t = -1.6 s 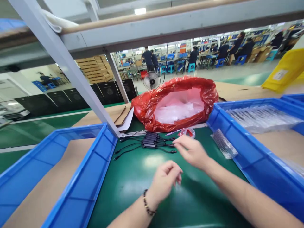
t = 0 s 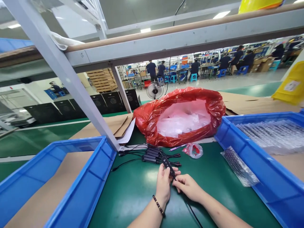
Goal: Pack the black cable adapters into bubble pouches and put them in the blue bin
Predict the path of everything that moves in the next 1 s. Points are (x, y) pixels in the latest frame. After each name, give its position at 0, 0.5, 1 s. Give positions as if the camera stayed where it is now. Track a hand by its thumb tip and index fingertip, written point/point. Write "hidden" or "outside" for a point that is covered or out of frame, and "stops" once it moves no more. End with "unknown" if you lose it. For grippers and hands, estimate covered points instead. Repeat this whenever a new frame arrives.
black cable adapter: (169, 167) (168, 173) (171, 169)
left hand: (170, 166)/(170, 166) (164, 165)/(167, 168) (172, 170)/(170, 166)
right hand: (172, 182)/(179, 191) (173, 186)/(177, 195) (174, 176)/(175, 182)

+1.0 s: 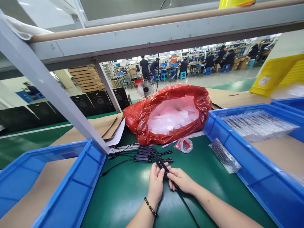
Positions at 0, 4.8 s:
black cable adapter: (162, 167) (168, 171)
left hand: (164, 167)/(162, 164) (174, 171)/(173, 171)
right hand: (166, 173)/(168, 179) (171, 171)/(175, 170)

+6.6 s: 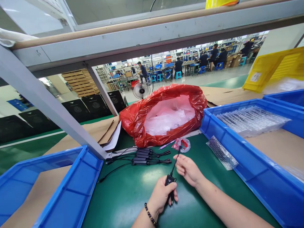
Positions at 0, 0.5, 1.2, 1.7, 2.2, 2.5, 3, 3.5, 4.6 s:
black cable adapter: (170, 186) (168, 184) (157, 178) (176, 188) (174, 177) (171, 174) (159, 169) (170, 175) (165, 171)
clear bubble pouch: hidden hidden hidden hidden hidden hidden (163, 148) (182, 151) (165, 159)
left hand: (178, 182)/(174, 184) (176, 181)/(172, 183) (160, 167)/(161, 173) (187, 198)/(185, 194) (181, 187)/(178, 189) (178, 182)/(175, 184) (166, 172)/(167, 171) (178, 184)/(177, 184) (170, 174)/(171, 174)
right hand: (177, 158)/(176, 159) (177, 155)/(174, 157) (162, 185)/(166, 180) (171, 172)/(173, 182) (168, 151)/(168, 157) (164, 124)/(165, 125) (163, 155)/(163, 150) (183, 153)/(181, 153) (168, 182)/(169, 159)

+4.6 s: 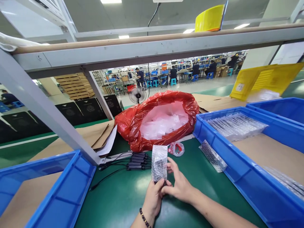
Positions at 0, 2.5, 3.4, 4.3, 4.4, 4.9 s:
black cable adapter: (159, 175) (157, 180) (160, 177) (161, 182) (160, 185) (159, 179)
clear bubble pouch: (160, 163) (157, 178) (161, 177) (162, 182) (161, 185) (159, 179)
left hand: (164, 178)/(165, 178) (152, 171)/(151, 167) (153, 172)/(154, 169) (153, 173)/(152, 170) (154, 176)/(152, 171) (153, 174)/(151, 170)
right hand: (162, 186)/(163, 163) (163, 189)/(156, 170) (167, 180)/(161, 167) (169, 188)/(161, 176) (170, 191)/(162, 181) (166, 188)/(161, 171)

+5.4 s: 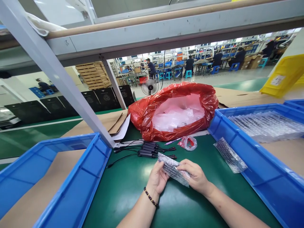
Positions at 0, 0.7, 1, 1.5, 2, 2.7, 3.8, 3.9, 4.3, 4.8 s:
black cable adapter: (173, 170) (181, 173) (216, 152) (223, 150) (224, 155) stops
black cable adapter: (146, 155) (146, 155) (146, 155) (146, 155) (146, 155) (157, 156) (165, 161) (166, 163) (163, 163) (168, 172)
clear bubble pouch: (173, 170) (182, 173) (217, 152) (223, 150) (225, 156) stops
left hand: (163, 161)/(164, 160) (172, 166)/(172, 161) (171, 164)/(171, 161) (172, 165)/(172, 163) (180, 182)/(179, 185) (162, 161)/(164, 160) (169, 166)/(161, 151) (168, 164)/(155, 151) (165, 161)/(162, 158) (175, 167)/(172, 167)
right hand: (181, 172)/(175, 170) (183, 173)/(175, 159) (215, 152)/(211, 148) (225, 152)/(221, 151) (178, 154)/(178, 156) (171, 156)/(171, 159) (166, 181)/(171, 184) (167, 181)/(171, 184) (167, 176)/(169, 184) (177, 166)/(177, 168)

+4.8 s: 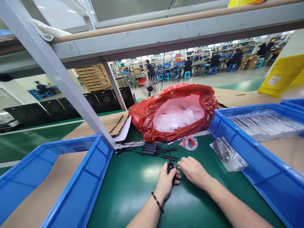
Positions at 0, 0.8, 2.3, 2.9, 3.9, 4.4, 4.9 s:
black cable adapter: (171, 172) (173, 175) (184, 179) (186, 177) (190, 177) (187, 177) (178, 170)
left hand: (178, 166)/(175, 167) (179, 169)/(179, 171) (188, 176)/(186, 173) (192, 185)/(188, 187) (202, 178)/(197, 173) (192, 187)/(187, 190) (188, 179)/(185, 187)
right hand: (180, 166)/(179, 168) (177, 162)/(178, 167) (176, 171)/(173, 170) (184, 163)/(185, 172) (188, 165)/(188, 172) (189, 159)/(184, 170) (173, 130)/(171, 130)

